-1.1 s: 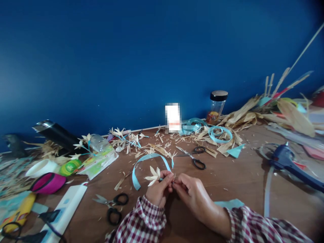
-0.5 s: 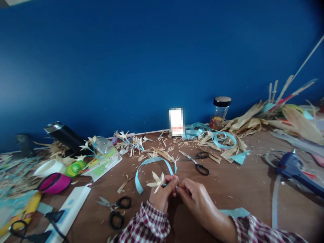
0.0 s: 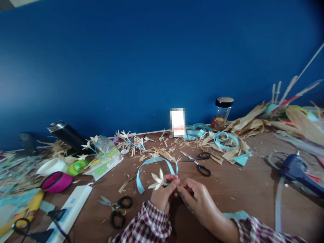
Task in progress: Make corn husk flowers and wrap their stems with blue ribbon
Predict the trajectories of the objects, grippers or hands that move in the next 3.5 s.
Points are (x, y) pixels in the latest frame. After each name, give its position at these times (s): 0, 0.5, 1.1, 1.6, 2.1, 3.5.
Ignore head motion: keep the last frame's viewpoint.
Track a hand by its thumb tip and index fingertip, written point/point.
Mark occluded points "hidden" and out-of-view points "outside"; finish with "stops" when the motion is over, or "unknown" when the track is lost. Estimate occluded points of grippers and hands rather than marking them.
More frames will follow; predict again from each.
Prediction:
corn husk flower: (159, 181) (158, 181) (158, 179) (158, 178) (161, 169) (161, 165)
left hand: (178, 178)/(175, 178) (176, 178)/(175, 181) (173, 177)/(174, 184) (177, 175)/(175, 176) (180, 166)/(178, 172) (179, 163)/(177, 168)
right hand: (179, 187)/(183, 197) (178, 188)/(180, 196) (178, 188)/(178, 197) (181, 180)/(182, 192) (185, 174)/(186, 190) (185, 175)/(186, 188)

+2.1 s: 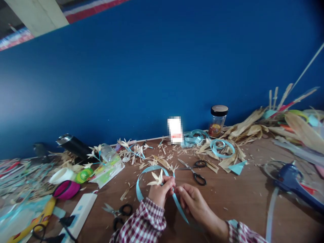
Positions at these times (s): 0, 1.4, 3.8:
right hand: (179, 186)/(181, 200) (179, 187)/(181, 198) (187, 178)/(186, 176)

